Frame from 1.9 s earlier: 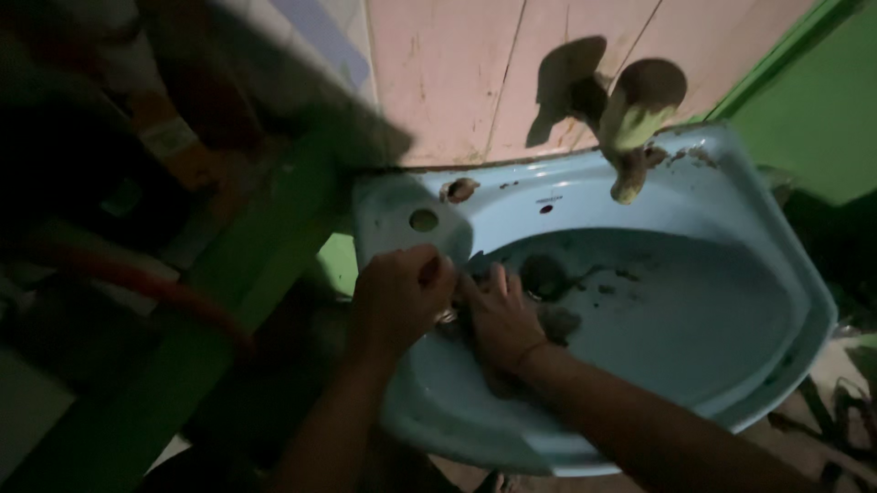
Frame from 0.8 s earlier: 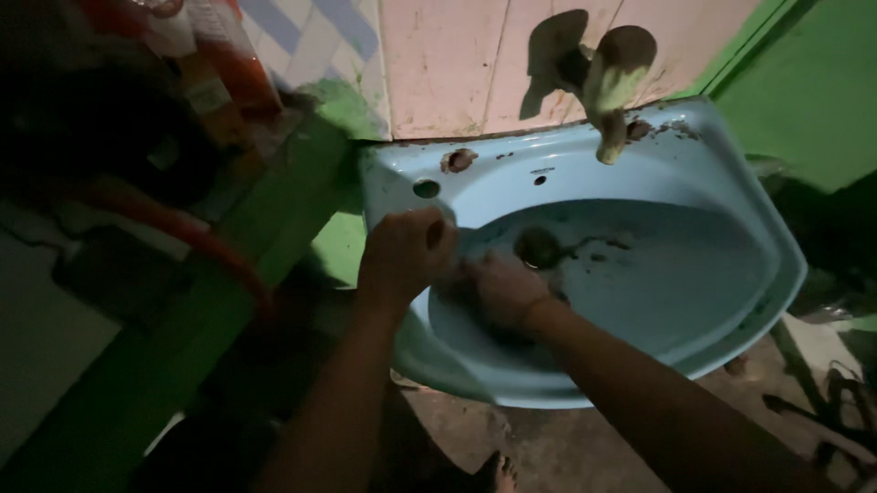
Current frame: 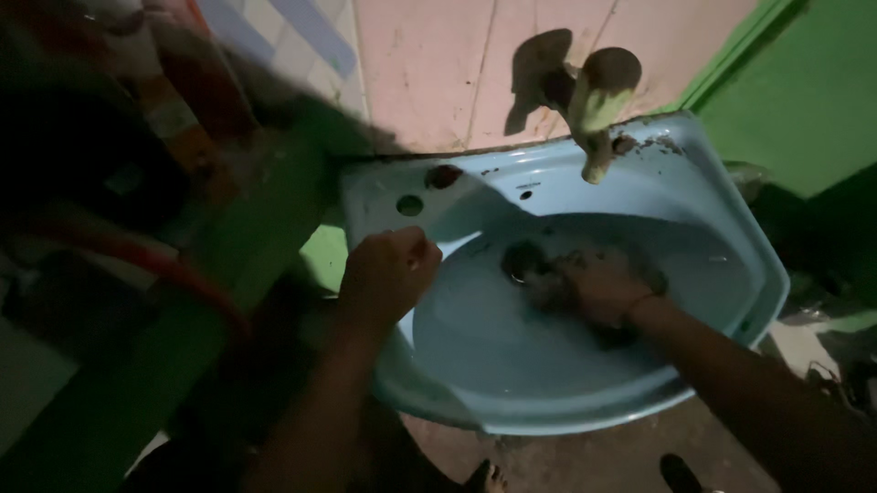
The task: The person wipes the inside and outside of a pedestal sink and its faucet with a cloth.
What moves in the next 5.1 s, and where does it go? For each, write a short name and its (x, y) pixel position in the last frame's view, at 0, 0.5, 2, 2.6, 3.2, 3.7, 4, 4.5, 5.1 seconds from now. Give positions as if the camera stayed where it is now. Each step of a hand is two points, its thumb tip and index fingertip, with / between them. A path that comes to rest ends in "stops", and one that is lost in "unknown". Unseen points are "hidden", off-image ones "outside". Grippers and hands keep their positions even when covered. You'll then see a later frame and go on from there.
dirty grey-brown cloth: (592, 290) (574, 276) (658, 278) (545, 327) (458, 325) (520, 331) (439, 334) (518, 211) (433, 279)
left hand: (435, 243)/(421, 258) (431, 252)/(418, 264) (434, 240)/(424, 255) (435, 236)/(418, 253) (438, 244)/(422, 256) (435, 235)/(419, 252) (436, 234)/(420, 250) (424, 230)/(408, 248) (429, 232)/(425, 228)
right hand: (575, 292)/(561, 264) (574, 281)/(553, 260) (625, 283)/(614, 276) (530, 331)/(531, 314) (459, 337)/(453, 317) (496, 326)/(501, 321) (441, 347)/(430, 306) (514, 208)/(555, 189) (437, 271)/(433, 218)

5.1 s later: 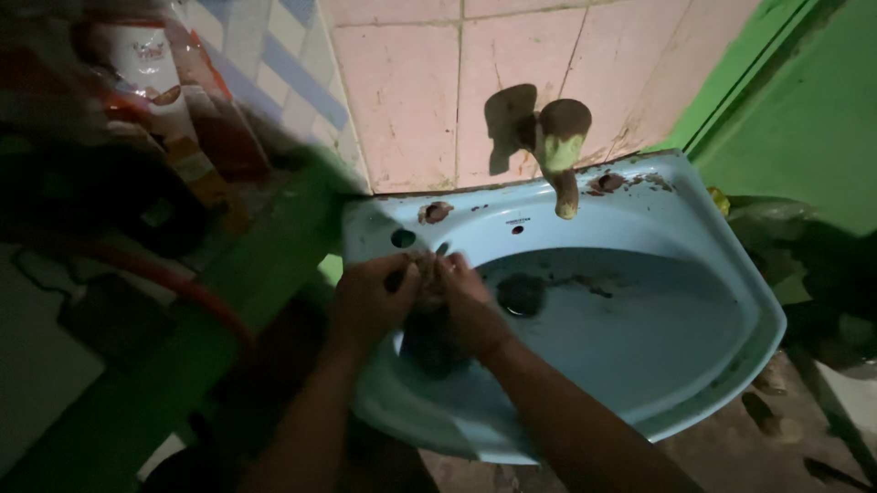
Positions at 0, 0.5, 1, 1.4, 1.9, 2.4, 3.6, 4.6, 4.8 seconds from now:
dirty grey-brown cloth: (433, 312) (462, 275) (440, 307) (666, 305) (649, 309) (621, 322) (637, 335) (588, 318) (595, 309)
round dark drain strainer: (521, 294) (521, 294) (521, 294) (521, 294) (521, 294) (521, 294) (521, 294) (529, 319) (530, 323)
left hand: (417, 266)/(416, 262) (408, 270)/(398, 284) (415, 263)/(405, 272) (490, 225)/(473, 235) (531, 213)/(517, 221) (534, 237)/(522, 239) (537, 229)/(519, 239) (535, 316)/(540, 312) (526, 325)/(530, 325)
right hand: (437, 304)/(433, 255) (461, 272)/(473, 243) (439, 298)/(440, 280) (661, 307)/(641, 275) (615, 326)/(596, 297) (600, 327)/(602, 316) (619, 339)/(623, 316) (589, 320)/(592, 298) (594, 308)/(594, 286)

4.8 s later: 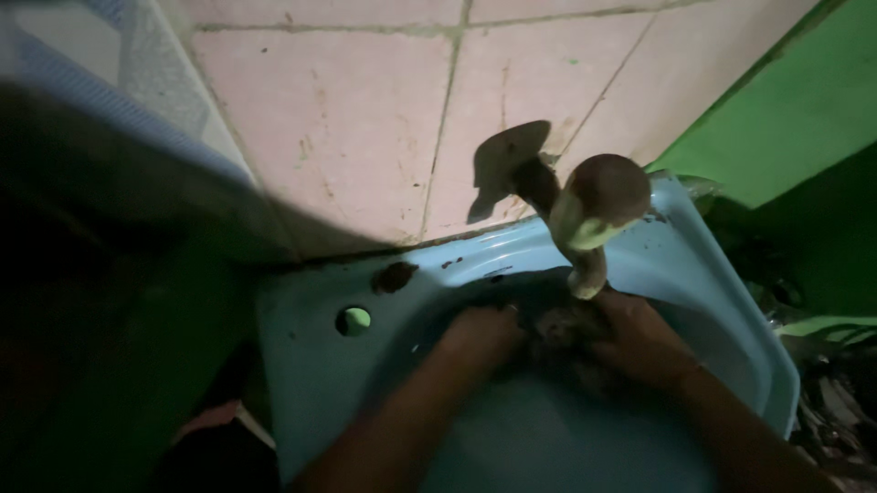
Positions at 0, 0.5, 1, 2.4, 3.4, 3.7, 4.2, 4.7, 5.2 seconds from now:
dirty grey-brown cloth: (582, 340) (585, 346) (551, 349) (519, 360) (520, 354) (645, 352) (545, 363) (613, 369) (598, 384)
round dark drain strainer: (507, 353) (520, 324) (534, 302) (515, 305) (520, 302) (518, 296) (528, 305) (525, 305) (524, 318)
left hand: (501, 353)/(502, 349) (507, 354)/(511, 325) (527, 334)/(531, 283) (523, 332)/(526, 279) (527, 330)/(528, 281) (524, 328)/(522, 288) (535, 337)/(530, 283) (528, 340)/(528, 294) (518, 355)/(531, 298)
right hand: (584, 340)/(578, 309) (568, 354)/(574, 337) (527, 340)/(518, 315) (486, 380)/(487, 370) (495, 363)/(504, 345) (628, 357)/(629, 331) (542, 350)/(541, 331) (622, 378)/(630, 373) (581, 404)/(595, 380)

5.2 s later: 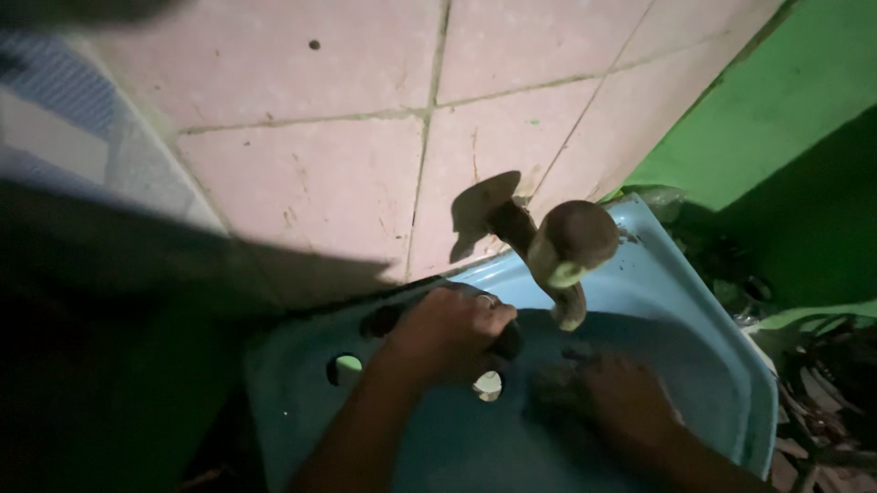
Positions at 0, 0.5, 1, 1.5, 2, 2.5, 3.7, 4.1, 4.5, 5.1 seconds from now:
dirty grey-brown cloth: (582, 394) (578, 376) (577, 349) (570, 350) (599, 344) (633, 389) (676, 372) (600, 329) (636, 353) (638, 357)
round dark drain strainer: (502, 341) (507, 380) (496, 377) (485, 374) stops
left hand: (501, 377)/(509, 319) (502, 377)/(494, 382) (497, 370)/(496, 368) (494, 295)/(497, 286) (502, 287)/(489, 297) (501, 294)/(489, 294) (491, 293)/(484, 292) (502, 297)/(491, 305) (501, 314)/(492, 309) (493, 290)/(487, 293)
right hand: (568, 416)/(580, 390) (585, 390)/(596, 369) (574, 370)/(560, 321) (558, 356)/(547, 343) (574, 366)/(553, 340) (624, 413)/(612, 387) (667, 378)/(649, 355) (584, 352)/(569, 342) (637, 373)/(625, 352) (638, 379)/(623, 352)

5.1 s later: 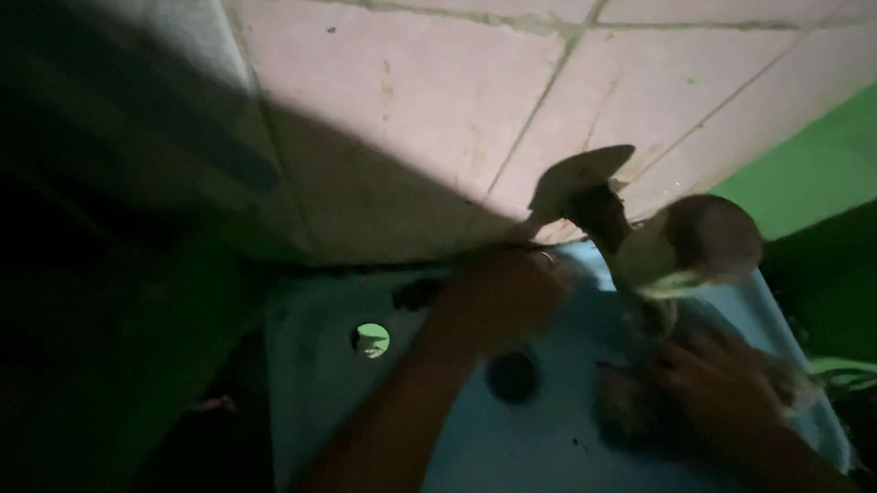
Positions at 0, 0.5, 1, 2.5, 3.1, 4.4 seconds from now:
dirty grey-brown cloth: (678, 394) (647, 391) (625, 377) (648, 390) (611, 399) (682, 422)
left hand: (552, 291)/(542, 292) (563, 296)/(556, 289) (560, 294)/(549, 287) (647, 436)/(660, 338) (616, 391)/(634, 360) (677, 409)/(663, 378)
right hand: (674, 418)/(662, 385) (641, 387)/(626, 370) (615, 361)/(610, 348) (631, 360)/(633, 337) (704, 322)/(705, 317) (688, 364)/(762, 309)

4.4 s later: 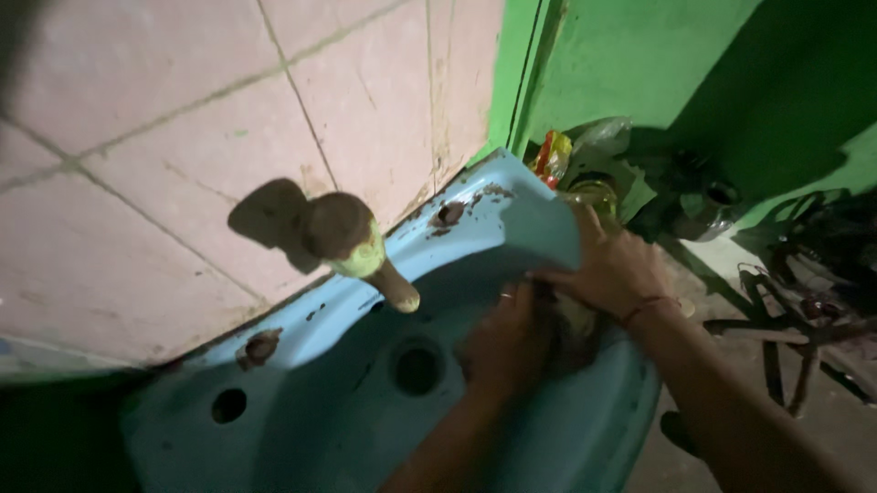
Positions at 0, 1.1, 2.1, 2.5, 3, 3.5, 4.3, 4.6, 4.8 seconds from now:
dirty grey-brown cloth: (559, 326) (516, 339) (493, 335) (499, 335) (503, 326) (459, 322) (503, 319) (492, 339) (402, 345)
left hand: (548, 318)/(531, 298) (513, 326)/(504, 309) (501, 315)/(480, 310) (508, 323)/(491, 308) (524, 349)/(534, 318) (456, 334)/(462, 318) (502, 326)/(520, 310) (467, 322)/(480, 292) (377, 344)/(378, 299)

